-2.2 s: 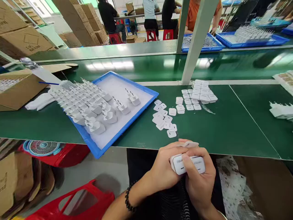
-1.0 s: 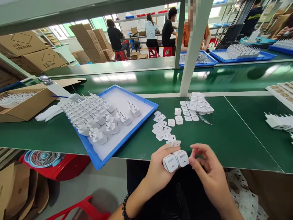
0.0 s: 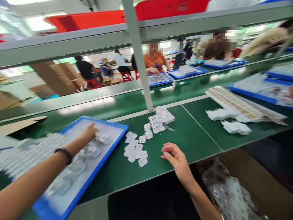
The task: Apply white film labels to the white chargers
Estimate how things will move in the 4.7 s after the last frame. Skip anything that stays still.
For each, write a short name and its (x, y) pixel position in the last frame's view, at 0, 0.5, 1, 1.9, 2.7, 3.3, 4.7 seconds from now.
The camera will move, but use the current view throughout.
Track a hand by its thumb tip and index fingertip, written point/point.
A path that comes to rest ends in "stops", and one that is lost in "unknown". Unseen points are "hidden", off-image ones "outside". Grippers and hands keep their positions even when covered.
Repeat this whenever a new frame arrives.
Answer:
pair of white chargers: (237, 128) (237, 127) (162, 171) (131, 185) (137, 190) (132, 194) (135, 187)
white film label: hidden hidden hidden (154, 176) (158, 190) (156, 191) (153, 183)
white film label: hidden hidden hidden (140, 170) (144, 174) (141, 177) (142, 174)
left hand: (109, 126)/(107, 128) (94, 112)/(96, 114) (165, 174)/(169, 158) (149, 184)/(149, 168) (151, 191)/(154, 172) (149, 194)/(151, 174) (151, 188)/(153, 173)
right hand: (166, 150)/(165, 150) (229, 125)/(253, 122) (165, 173)/(169, 152) (149, 182)/(157, 185) (154, 193)/(173, 198) (151, 199)/(168, 201) (148, 184)/(166, 192)

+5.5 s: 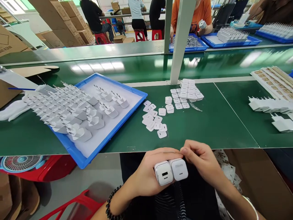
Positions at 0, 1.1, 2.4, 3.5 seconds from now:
pair of white chargers: (171, 171) (173, 151) (174, 152) (173, 149)
white film label: (179, 169) (178, 145) stops
white film label: hidden (188, 164) (174, 159) (169, 153)
left hand: (181, 179)/(187, 162) (175, 150)/(178, 135) stops
right hand: (175, 149)/(186, 161) (190, 161)/(193, 167) (177, 155)/(183, 172) (177, 153)/(183, 161)

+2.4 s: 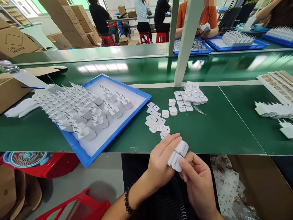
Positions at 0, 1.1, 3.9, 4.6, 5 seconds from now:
pair of white chargers: (178, 155) (176, 153) hidden (123, 91) (123, 91)
pair of white chargers: (263, 109) (263, 109) (259, 104) (181, 150) (165, 158)
white film label: (178, 163) (173, 156) hidden hidden hidden
left hand: (180, 153)/(182, 140) (181, 153)/(182, 141) (145, 78)/(143, 76) (174, 146)/(184, 134) (168, 150)/(175, 139)
right hand: (180, 158)/(186, 175) (180, 156)/(187, 164) (245, 106)/(262, 101) (176, 152)/(171, 125) (171, 122)/(167, 117)

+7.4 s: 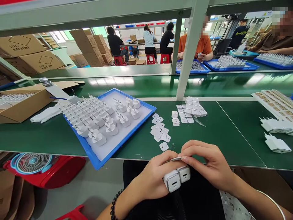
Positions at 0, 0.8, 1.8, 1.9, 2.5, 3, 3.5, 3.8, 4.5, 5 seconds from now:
pair of white chargers: (178, 178) (173, 165) (172, 159) (172, 160) (175, 164) stops
small stack of white film labels: (177, 159) (170, 149) (167, 146) (167, 146) (169, 149) stops
white film label: hidden (189, 159) (195, 153) (194, 155) (181, 160) stops
left hand: (179, 177)/(191, 165) (179, 166)/(180, 152) (177, 159)/(178, 147) (176, 159)/(178, 147) (176, 161)/(179, 150) (176, 162)/(179, 150) (179, 165)/(179, 152) (182, 168)/(179, 153) (184, 170)/(179, 153) (185, 168)/(180, 153)
right hand: (183, 155)/(181, 163) (193, 156)/(193, 152) (196, 150)/(195, 155) (195, 154)/(193, 158) (184, 157)/(188, 169) (183, 158)/(187, 171) (182, 157)/(188, 172) (181, 156)/(188, 172) (182, 155)/(191, 171) (177, 158)/(192, 170)

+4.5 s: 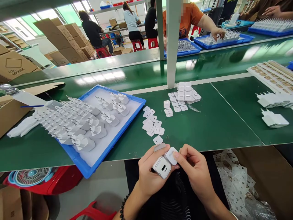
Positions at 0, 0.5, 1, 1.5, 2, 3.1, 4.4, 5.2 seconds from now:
pair of white chargers: (167, 163) (167, 162) (166, 165) (176, 175) (170, 161) (170, 159) (171, 161) (173, 162)
small stack of white film labels: (160, 147) (161, 146) (161, 147) (172, 153) (165, 146) (166, 147) (167, 151) (171, 149)
white film label: (173, 156) (174, 156) (173, 160) (184, 171) (177, 156) (175, 152) (175, 153) (178, 155)
white film label: hidden hidden hidden hidden (190, 157) (172, 167) stops
left hand: (178, 165)/(171, 149) (179, 164)/(172, 149) (183, 174)/(173, 152) (191, 185)/(187, 165) (183, 167)/(177, 150) (173, 159)/(174, 146) (171, 159)/(176, 149) (173, 160)/(180, 152)
right hand: (174, 152)/(186, 166) (169, 156)/(187, 164) (179, 150)/(183, 167) (172, 151)/(179, 156) (192, 153)/(191, 155) (172, 168)/(181, 178) (172, 164)/(182, 175) (173, 164)/(179, 178)

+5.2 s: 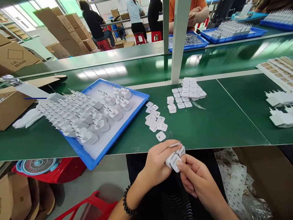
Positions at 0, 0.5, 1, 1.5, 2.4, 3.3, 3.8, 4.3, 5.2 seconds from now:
small stack of white film labels: (174, 145) (173, 145) (172, 145) (172, 145) (172, 144) (175, 148) (170, 142) (170, 142) (171, 139)
white film label: (176, 163) (176, 162) (175, 163) (175, 163) (174, 160) (175, 163) (170, 158) (169, 158) (167, 155)
left hand: (176, 155)/(183, 148) (175, 155)/(182, 147) (174, 155)/(181, 147) (176, 155)/(181, 148) (175, 154)/(180, 146) (179, 157)/(185, 149) (180, 155)/(182, 144) (180, 155)/(182, 146) (186, 160)/(184, 147)
right hand: (176, 159)/(182, 173) (178, 159)/(180, 174) (177, 159)/(181, 172) (177, 159)/(181, 173) (175, 157)/(179, 171) (176, 160)/(180, 176) (172, 161)/(177, 178) (171, 159)/(181, 176) (170, 150)/(174, 139)

